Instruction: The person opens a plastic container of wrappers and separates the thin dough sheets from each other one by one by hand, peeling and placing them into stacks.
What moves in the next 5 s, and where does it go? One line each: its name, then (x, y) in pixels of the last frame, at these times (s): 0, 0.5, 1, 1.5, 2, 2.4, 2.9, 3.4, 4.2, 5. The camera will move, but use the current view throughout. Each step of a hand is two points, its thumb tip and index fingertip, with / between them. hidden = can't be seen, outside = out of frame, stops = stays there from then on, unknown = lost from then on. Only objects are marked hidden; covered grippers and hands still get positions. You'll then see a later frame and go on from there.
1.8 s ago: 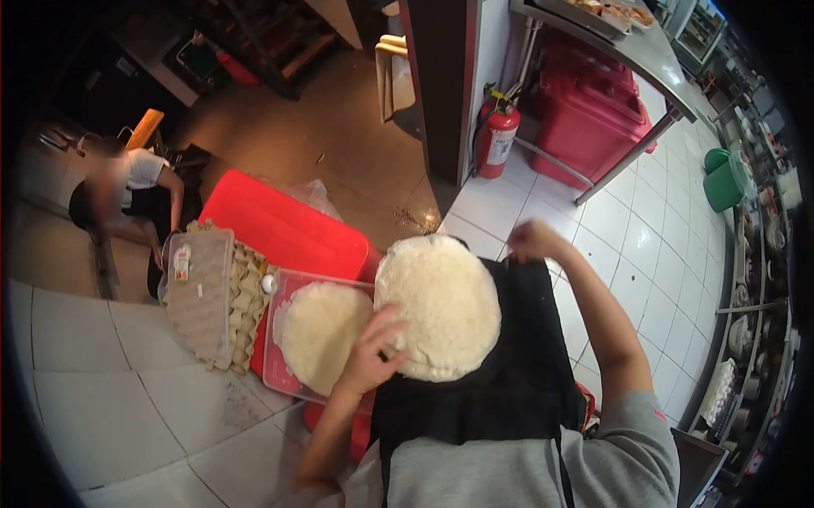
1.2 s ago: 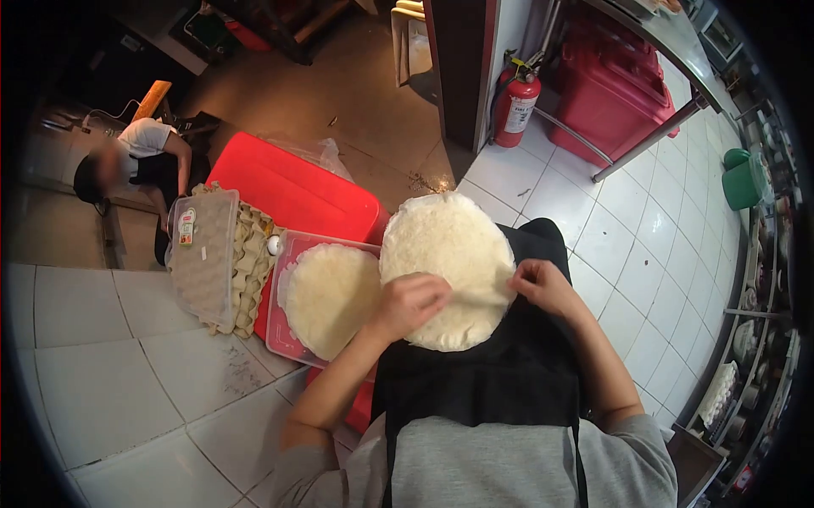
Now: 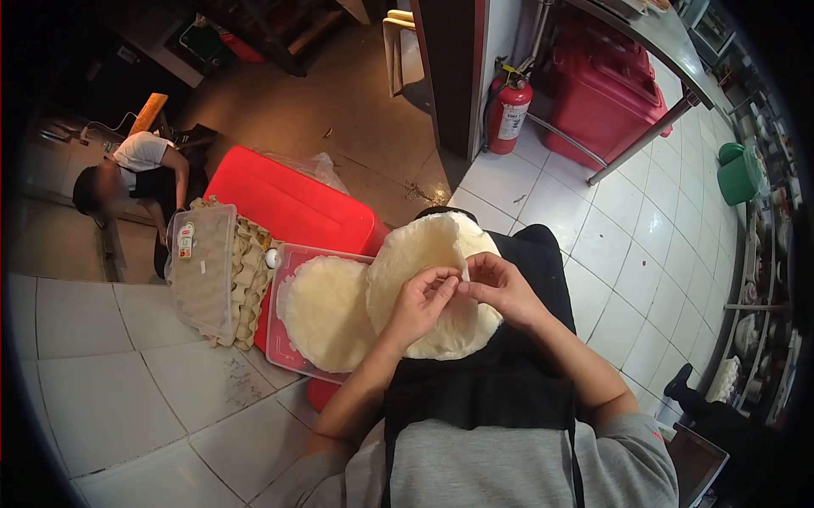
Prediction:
thick stack of round dough wrappers: (434, 287) (433, 288) (435, 286) (434, 287) (433, 289) (437, 295) (437, 289) (439, 285) (423, 293) (417, 294)
thin round dough wrapper: hidden (439, 274) (441, 273) (438, 278) (425, 279) (405, 275) (405, 292) (390, 292) (329, 331) (324, 361)
left hand: (457, 284)/(457, 276) (468, 293)/(449, 269) (449, 279)/(446, 280) (428, 277)/(427, 280) (439, 274)/(433, 278) (377, 274)/(372, 282) (393, 264)/(394, 262) (372, 253)/(364, 257) (284, 336)/(293, 344) (340, 408)/(335, 414)
right hand: (463, 282)/(462, 272) (474, 272)/(461, 277) (467, 281)/(463, 285) (469, 274)/(476, 266) (462, 288)/(464, 271) (487, 276)/(461, 264) (455, 287)/(449, 261) (425, 299)/(431, 251) (420, 299)/(430, 251) (414, 295)/(423, 253)

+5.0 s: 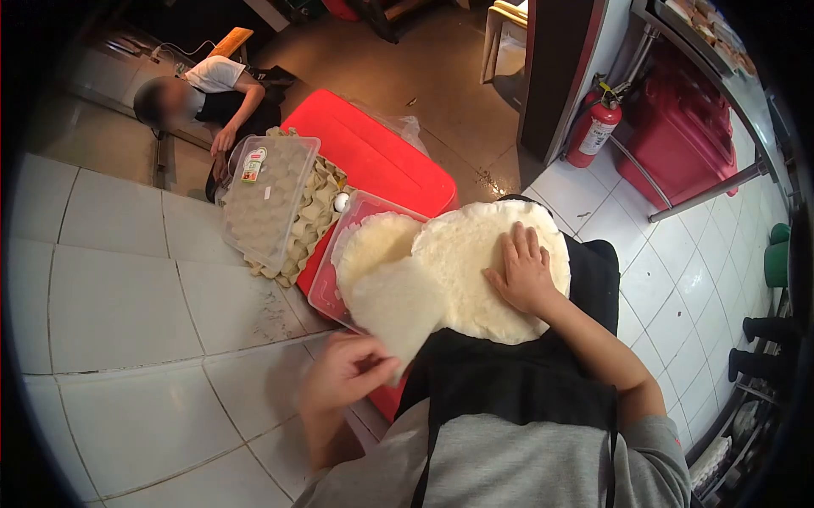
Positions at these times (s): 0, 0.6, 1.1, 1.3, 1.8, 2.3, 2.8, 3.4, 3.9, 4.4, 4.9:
loose pile of round dough wrappers: (384, 263) (384, 263) (384, 263) (384, 263) (384, 263) (384, 263) (384, 263) (384, 263) (390, 272) (392, 272) (310, 302)
thin round dough wrapper: (398, 309) (454, 307) (491, 301) (512, 302) (532, 289) (567, 282) (527, 279) (506, 271) (500, 268) (502, 252) (398, 235)
left hand: (401, 361)/(392, 367) (401, 270)/(405, 259) (431, 275)/(425, 250) (438, 279)/(442, 258) (438, 278)/(447, 270) (510, 308)/(501, 279) (487, 252)/(508, 239) (464, 260)/(477, 246) (371, 268)/(347, 260) (371, 286)/(355, 275) (296, 302)/(279, 278)
right hand: (488, 271)/(505, 233) (469, 301)/(464, 296) (528, 286)/(527, 282) (551, 289)/(552, 285) (569, 275)/(564, 261) (582, 259)/(580, 256) (581, 234)/(545, 237) (539, 270)/(555, 239) (555, 275)/(543, 247) (552, 229)/(535, 193) (389, 223)/(354, 197)

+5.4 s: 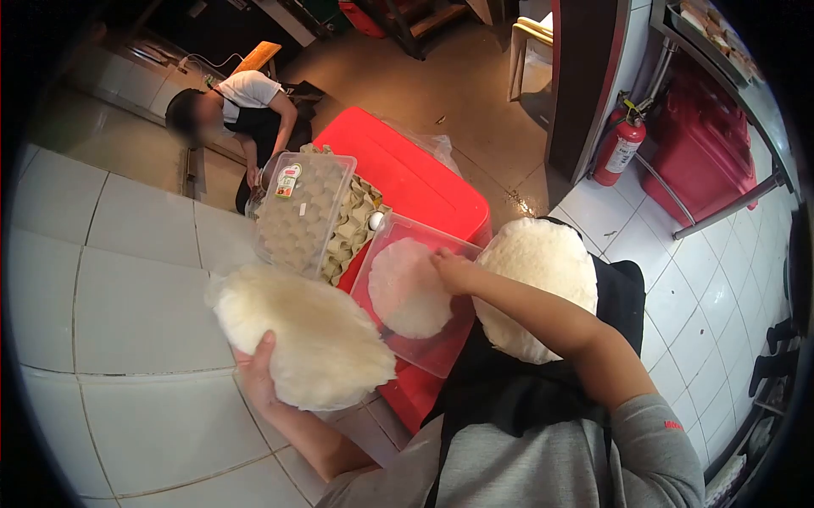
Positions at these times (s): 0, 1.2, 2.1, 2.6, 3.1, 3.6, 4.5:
thick stack of round dough wrappers: (534, 287) (542, 289) (554, 284) (551, 284) stops
loose pile of round dough wrappers: (303, 337) (421, 291) stops
thin round dough wrapper: hidden hidden (550, 272) (546, 272) (542, 277) (539, 279) (530, 275)
left hand: (268, 333)/(252, 313) (534, 340)/(544, 316) (563, 304)/(564, 297) (561, 301)/(564, 299) (549, 284)/(543, 287) (561, 285)/(547, 294) (555, 269)/(548, 259)
right hand: (443, 280)/(428, 257) (580, 288)/(578, 272) (575, 296)/(579, 281) (574, 301)/(576, 278) (571, 304)/(577, 271) (572, 281)/(580, 256) (563, 283)/(563, 266)

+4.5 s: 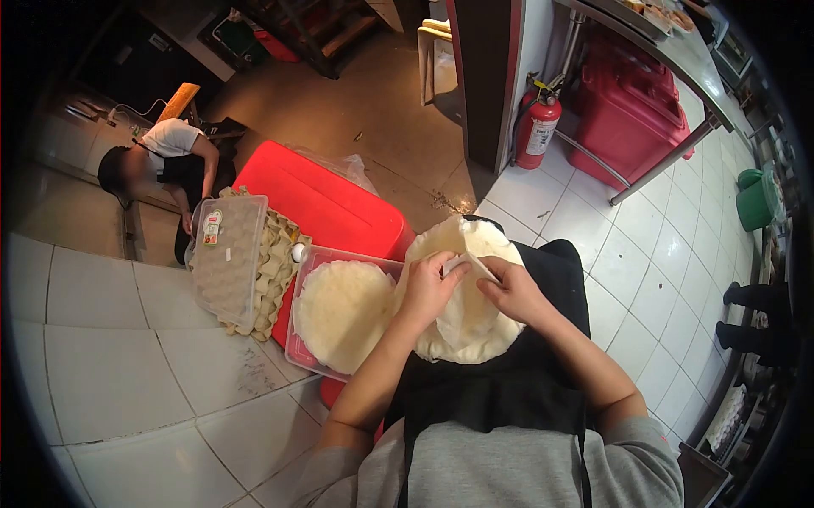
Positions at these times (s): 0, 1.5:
left hand: (468, 268)/(459, 259) (401, 257)/(396, 252)

